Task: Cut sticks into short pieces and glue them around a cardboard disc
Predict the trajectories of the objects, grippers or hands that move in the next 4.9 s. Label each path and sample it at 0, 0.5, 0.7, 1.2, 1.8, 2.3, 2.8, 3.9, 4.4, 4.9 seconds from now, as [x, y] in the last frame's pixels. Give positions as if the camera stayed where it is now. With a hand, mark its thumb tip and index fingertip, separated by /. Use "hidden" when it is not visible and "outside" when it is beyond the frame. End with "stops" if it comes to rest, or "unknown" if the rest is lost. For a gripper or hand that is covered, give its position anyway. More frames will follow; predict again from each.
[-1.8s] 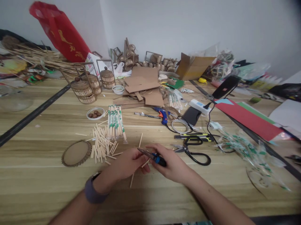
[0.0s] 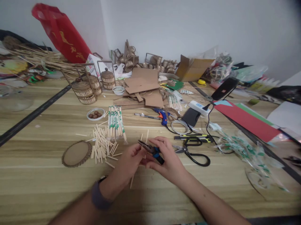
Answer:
blue-handled needle-nose pliers: [155, 153] [160, 155] [159, 156] [157, 156] [157, 157] [157, 157] [158, 156] [157, 157] [167, 143] [155, 152]
short wooden stick: [147, 141] [145, 140] [148, 144] [151, 146] [151, 147] [152, 148] [152, 146] [153, 148] [150, 146] [148, 153]
small bunch of cut stick pieces: [141, 146] [140, 145] [143, 149] [146, 152] [146, 153] [146, 152] [146, 151] [147, 151] [145, 149] [145, 149]
left hand: [151, 147]/[151, 153] [147, 147]/[145, 154] [151, 149]/[148, 159] [153, 153]/[151, 161] [154, 153]/[149, 164] [153, 153]/[147, 164] [152, 151]/[149, 162] [150, 152]/[144, 163] [146, 150]/[144, 159] [140, 156]/[145, 158]
right hand: [145, 163]/[146, 142] [154, 159]/[157, 162] [153, 161]/[150, 160] [150, 162]/[147, 161] [153, 164]/[150, 163] [151, 163]/[152, 166] [152, 165]/[155, 163] [152, 164]/[153, 164] [159, 145]/[158, 141] [154, 153]/[155, 154]

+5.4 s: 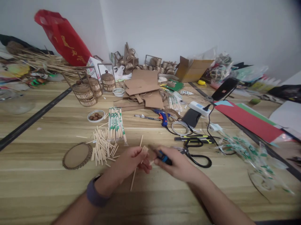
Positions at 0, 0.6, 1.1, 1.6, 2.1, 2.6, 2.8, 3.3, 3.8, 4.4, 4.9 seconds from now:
blue-handled needle-nose pliers: [162, 156] [157, 155] [157, 155] [159, 153] [161, 150] [144, 168] [138, 179] [141, 183] [140, 181] [148, 177] [157, 157]
long wooden stick: [136, 164] [136, 164] [136, 164] [136, 164] [136, 164] [136, 164] [138, 156] [149, 155] [151, 160] [150, 161] [142, 141]
short wooden stick: [152, 162] [146, 163] [147, 155] [148, 152] [142, 147] [138, 142] stops
small bunch of cut stick pieces: [144, 151] [146, 156] [146, 153] [146, 151] [140, 147] hidden hidden hidden hidden hidden hidden
left hand: [151, 151]/[149, 160] [155, 155]/[152, 164] [155, 153]/[155, 161] [155, 153]/[155, 161] [145, 147]/[143, 157] [124, 135]/[126, 130] [124, 134]/[126, 131] [138, 145]/[139, 147] [140, 150]/[141, 155] [152, 163]/[141, 172] [148, 151]/[146, 157]
right hand: [154, 160]/[156, 161] [150, 158]/[151, 154] [146, 167]/[147, 152] [144, 165]/[149, 150] [149, 157]/[151, 150] [146, 167]/[140, 165] [138, 174]/[138, 174] [140, 176]/[143, 178] [141, 174]/[144, 176] [147, 167]/[147, 169] [146, 163]/[148, 154]

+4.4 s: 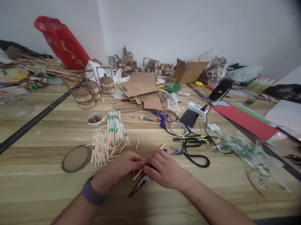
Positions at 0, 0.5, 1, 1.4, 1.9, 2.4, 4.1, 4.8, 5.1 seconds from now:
blue-handled needle-nose pliers: [147, 178] [156, 158] [154, 158] [158, 153] [149, 158] [160, 150] [153, 160] stops
long wooden stick: [149, 162] [141, 143] [144, 138] [131, 128] [135, 129] [135, 133] [148, 146] stops
short guide stick piece: hidden hidden hidden [140, 150] [142, 152] [142, 152] [141, 161] stops
left hand: [151, 164]/[141, 174] [147, 152]/[145, 158] [151, 158]/[148, 162] [144, 146]/[144, 151] [147, 149]/[148, 153] [146, 147]/[145, 151] [147, 162]/[148, 169] [147, 163]/[145, 176] [146, 163]/[144, 178]
right hand: [146, 168]/[146, 170] [145, 165]/[147, 155] [143, 169]/[147, 155] [150, 156]/[150, 154] [149, 164]/[144, 164] [148, 159]/[153, 148] [152, 170]/[148, 169] [155, 176]/[151, 170] [157, 175]/[153, 171]

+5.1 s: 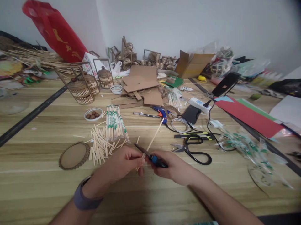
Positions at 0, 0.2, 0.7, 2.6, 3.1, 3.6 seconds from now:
blue-handled needle-nose pliers: [153, 159] [153, 159] [154, 158] [156, 149] stops
long wooden stick: [150, 144] [151, 143] [149, 142] [162, 144] stops
left hand: [146, 161]/[144, 176] [146, 160]/[143, 174] [147, 157]/[146, 168] [145, 156]/[149, 160] unknown
right hand: [158, 172]/[154, 168] [157, 169]/[153, 167] [155, 172]/[147, 163] [154, 153]/[153, 150] [154, 154]/[153, 151] [153, 152]/[154, 153]

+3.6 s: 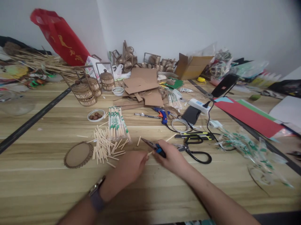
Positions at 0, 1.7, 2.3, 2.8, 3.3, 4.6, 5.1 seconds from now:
blue-handled needle-nose pliers: [158, 149] [152, 156] [159, 150] [159, 153] [158, 155] [161, 145] [162, 149]
long wooden stick: [162, 145] [148, 139] [145, 136] [146, 137] [150, 143] [142, 134] [143, 133]
short guide stick piece: hidden hidden [143, 146] [141, 147] [144, 152] [138, 143] [139, 143]
right hand: [154, 152]/[155, 153] [147, 162]/[145, 145] [149, 157]/[148, 145] [153, 160]/[152, 161] [153, 162]/[150, 162] [159, 156]/[155, 152] [161, 160]/[156, 158]

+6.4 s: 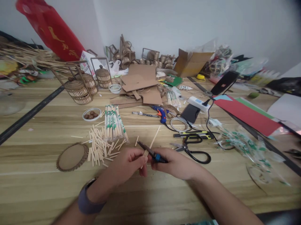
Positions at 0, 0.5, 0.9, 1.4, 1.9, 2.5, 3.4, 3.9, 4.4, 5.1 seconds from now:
blue-handled needle-nose pliers: [157, 157] [155, 154] [156, 155] [156, 156] [165, 142] [154, 147] [153, 147] [159, 149] [154, 154] [158, 150]
long wooden stick: [151, 146] [151, 142] [151, 144] [151, 143] [146, 135] [147, 150] [146, 151] [149, 157] [146, 161] [144, 147]
short guide stick piece: [145, 155] [143, 152] [143, 152] [144, 152] [139, 144] hidden hidden [142, 148] stops
left hand: [149, 157]/[147, 171] [146, 153]/[145, 162] [146, 153]/[142, 167] [147, 152]/[141, 165] [139, 145]/[140, 152] [139, 153]/[139, 157] [140, 155]/[142, 160] [146, 148]/[145, 158] [149, 153]/[147, 164] [150, 148]/[146, 158]
right hand: [155, 167]/[150, 166] [149, 161]/[148, 162] [150, 166]/[147, 162] [151, 163]/[151, 164] [158, 142]/[156, 140] [151, 149]/[152, 146] [151, 149]/[153, 149] [152, 153]/[151, 151] [153, 161]/[143, 145] [148, 152]/[148, 134]

